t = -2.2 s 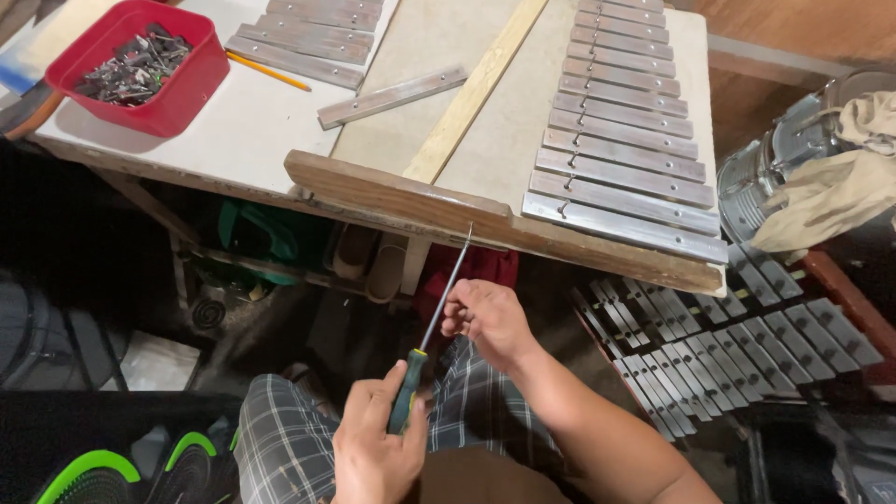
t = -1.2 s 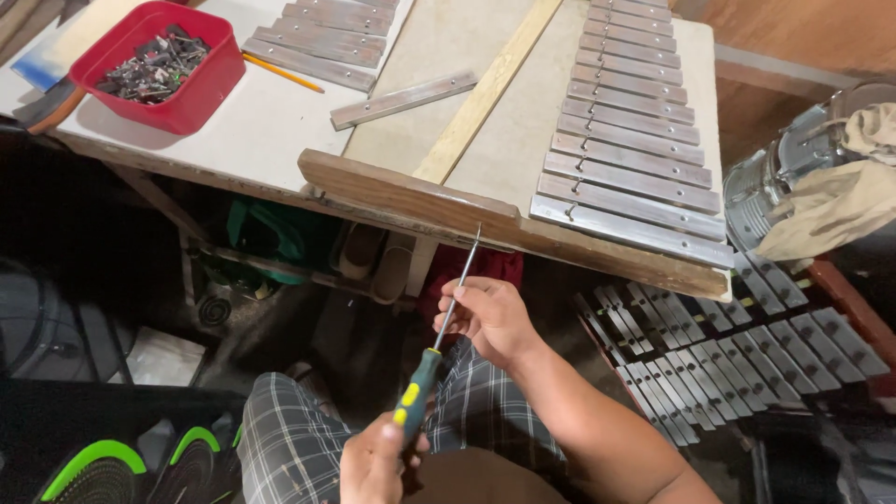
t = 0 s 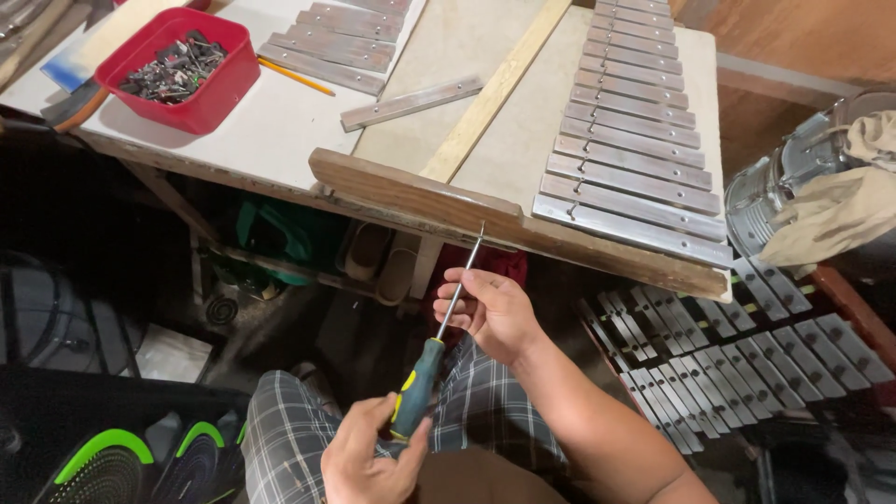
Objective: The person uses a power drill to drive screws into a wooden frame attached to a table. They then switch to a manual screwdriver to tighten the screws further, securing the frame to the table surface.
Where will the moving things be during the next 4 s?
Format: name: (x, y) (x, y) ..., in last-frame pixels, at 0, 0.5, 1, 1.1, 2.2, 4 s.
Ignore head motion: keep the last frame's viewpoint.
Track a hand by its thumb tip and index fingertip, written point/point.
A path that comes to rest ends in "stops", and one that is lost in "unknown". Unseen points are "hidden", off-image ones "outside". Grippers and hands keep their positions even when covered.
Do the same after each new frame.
left hand: (425, 418)/(402, 401) (388, 412)/(417, 402) (420, 421)/(403, 408) (427, 422)/(401, 405) (411, 402)/(426, 404) unknown
right hand: (465, 274)/(445, 275) (463, 269)/(452, 277) (462, 266)/(449, 271) (463, 265)/(449, 270) (470, 255)/(453, 258) (489, 201)/(497, 208)

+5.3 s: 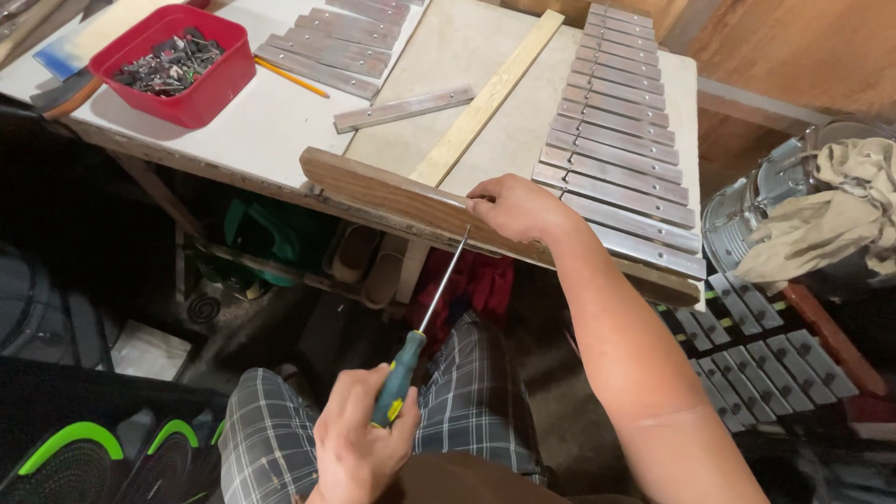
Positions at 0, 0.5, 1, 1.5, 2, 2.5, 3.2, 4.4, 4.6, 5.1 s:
left hand: (409, 392)/(388, 372) (381, 387)/(375, 405) (393, 398)/(384, 379) (382, 385)/(386, 375) (382, 388)/(372, 372) (382, 392)/(383, 390) (406, 392)/(384, 387) (388, 394)/(371, 354) (387, 386)/(360, 356) (394, 387)/(378, 351)

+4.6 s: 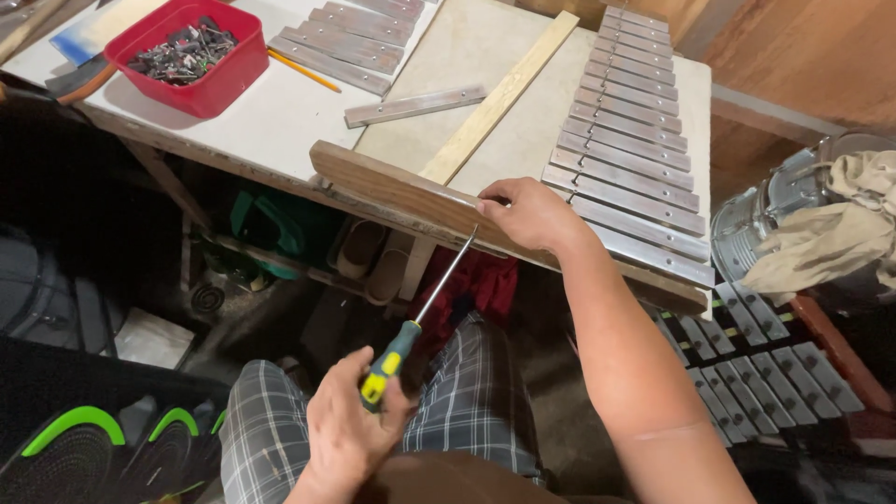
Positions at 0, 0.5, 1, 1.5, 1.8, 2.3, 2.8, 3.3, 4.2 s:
left hand: (390, 382)/(363, 351) (397, 383)/(382, 346) (412, 384)/(396, 353) (400, 382)/(393, 353) (389, 373)/(367, 338) (398, 378)/(378, 337) (419, 387)/(391, 348) (409, 379)/(397, 353) (418, 392)/(420, 368)

